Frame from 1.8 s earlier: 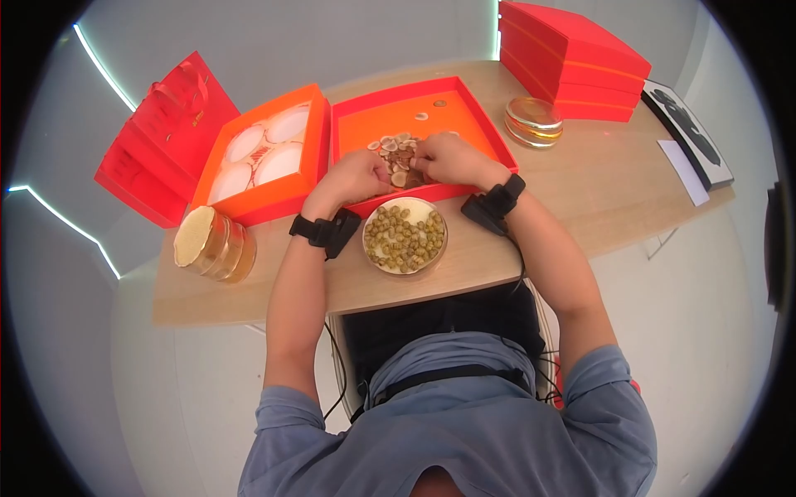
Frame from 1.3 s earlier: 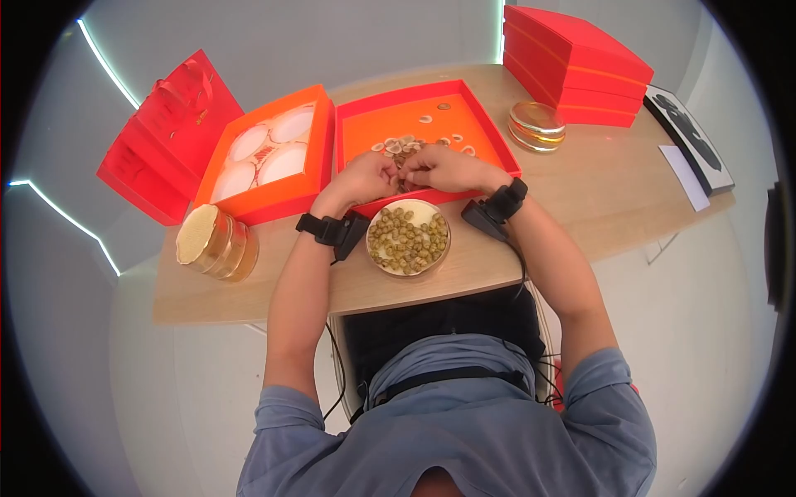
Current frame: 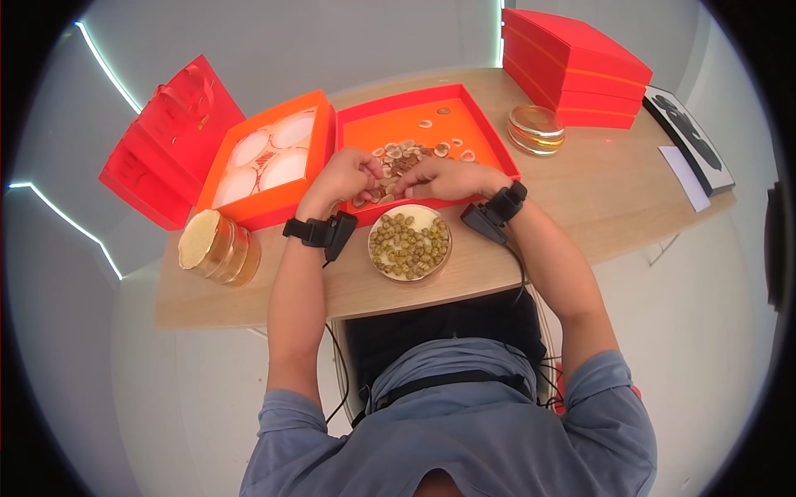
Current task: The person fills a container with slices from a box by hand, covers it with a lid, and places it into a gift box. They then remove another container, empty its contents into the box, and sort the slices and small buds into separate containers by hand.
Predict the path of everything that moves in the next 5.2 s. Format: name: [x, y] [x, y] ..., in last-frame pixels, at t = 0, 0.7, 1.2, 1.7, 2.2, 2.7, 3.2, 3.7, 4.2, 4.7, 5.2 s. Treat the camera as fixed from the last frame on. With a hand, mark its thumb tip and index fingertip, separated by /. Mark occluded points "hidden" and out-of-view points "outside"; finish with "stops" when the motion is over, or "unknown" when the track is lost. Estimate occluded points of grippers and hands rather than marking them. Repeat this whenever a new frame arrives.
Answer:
pile of round brown slices: [400, 165] [404, 162] [401, 163] [402, 173] [401, 175] [396, 175] [394, 176] [397, 176] [408, 174] [402, 176] [393, 182]
left hand: [375, 182]/[379, 179] [383, 204]/[387, 202] [391, 207]/[392, 209] [387, 197]/[385, 176] [385, 184]/[385, 176] [377, 163]/[367, 172] [324, 111]/[324, 107] [335, 116]/[320, 101] [378, 190]/[382, 174] [364, 172]/[364, 163] [350, 196]/[356, 183]
right hand: [408, 196]/[397, 193] [413, 214]/[399, 207] [408, 196]/[408, 200] [426, 179]/[423, 158] [426, 176]/[421, 170] [431, 166]/[431, 165] [432, 156]/[432, 160] [434, 155]/[433, 156] [454, 172]/[443, 155] [453, 178]/[452, 174] [473, 174]/[469, 173]

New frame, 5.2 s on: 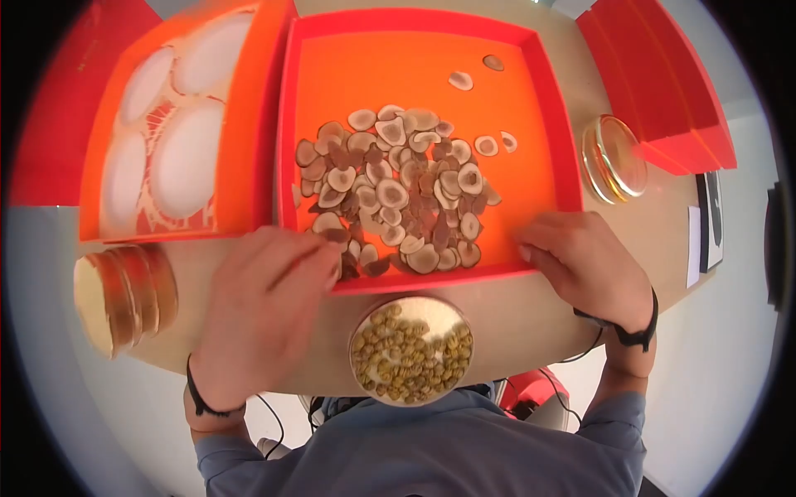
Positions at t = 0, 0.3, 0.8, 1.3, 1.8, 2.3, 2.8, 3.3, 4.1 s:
pile of round brown slices: [392, 190] [392, 190] [392, 190] [395, 190] [402, 191] [404, 191] [380, 203] [360, 198] [368, 193]
left hand: [317, 280]/[329, 253] [305, 289]/[309, 251] [292, 282]/[300, 268] [311, 271]/[313, 270] [316, 280]/[332, 277] [323, 270]/[338, 265] [289, 278]/[302, 260] [284, 281]/[286, 264] [283, 277]/[281, 259]
right hand: [538, 253]/[531, 245] [521, 249]/[517, 237] [512, 251]/[501, 240] [511, 245]/[495, 238] [528, 197]/[512, 184] [540, 196]/[520, 167] [531, 242]/[486, 225] [431, 200]/[385, 177] [428, 302]/[397, 296]

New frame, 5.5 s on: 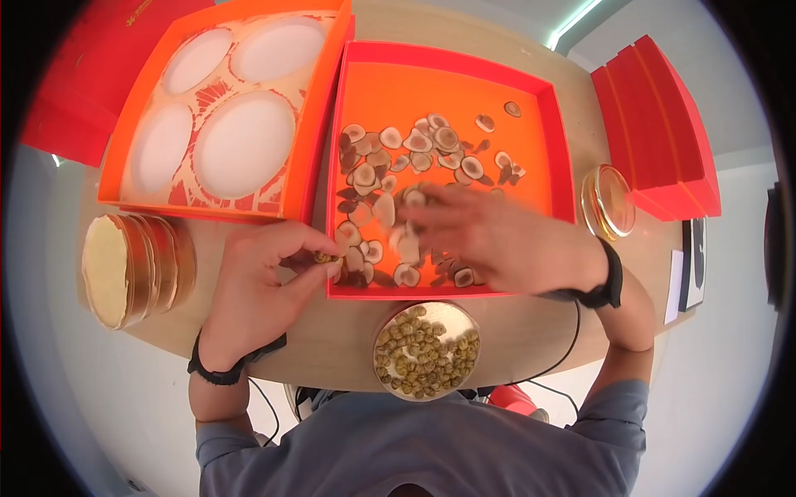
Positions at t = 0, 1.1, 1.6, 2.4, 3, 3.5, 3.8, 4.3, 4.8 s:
pile of round brown slices: [413, 199] [425, 212] [425, 214] [461, 242] stops
handful of small green buds: [326, 257] hidden hidden [419, 298] [439, 321] [452, 336] [467, 365] hidden hidden
left hand: [333, 267]/[333, 254] [335, 281]/[348, 272] [331, 266]/[339, 258] [416, 310]/[420, 304] [445, 319]/[449, 310] [458, 335]/[452, 325] [465, 363]/[459, 357] [491, 359]/[489, 350] [500, 347]/[496, 330]
right hand: [473, 250]/[432, 242] [483, 205]/[453, 176] [509, 239]/[481, 203] [520, 216]/[519, 227] [533, 231]/[529, 223] [534, 231]/[531, 222] [533, 231]/[529, 224] [529, 233]/[527, 222] [526, 232]/[523, 224]

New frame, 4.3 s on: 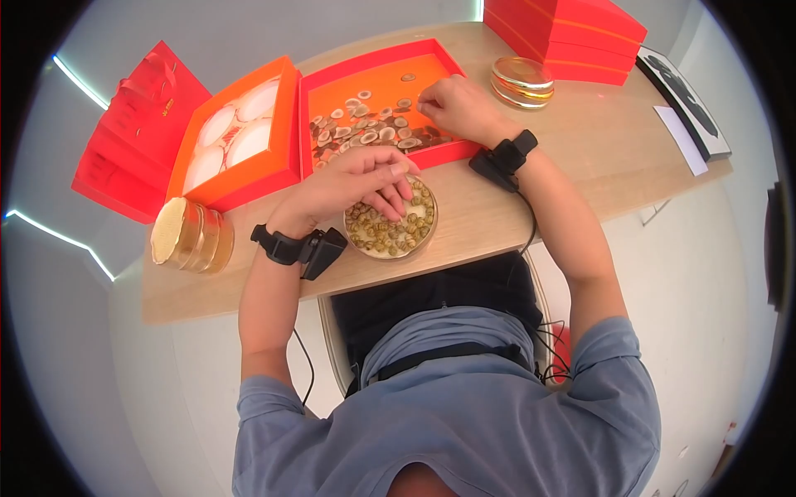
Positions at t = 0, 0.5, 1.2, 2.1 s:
left hand: [403, 165]/[418, 177] [398, 149]/[414, 159] [401, 155]/[423, 165] [383, 145]/[408, 164]

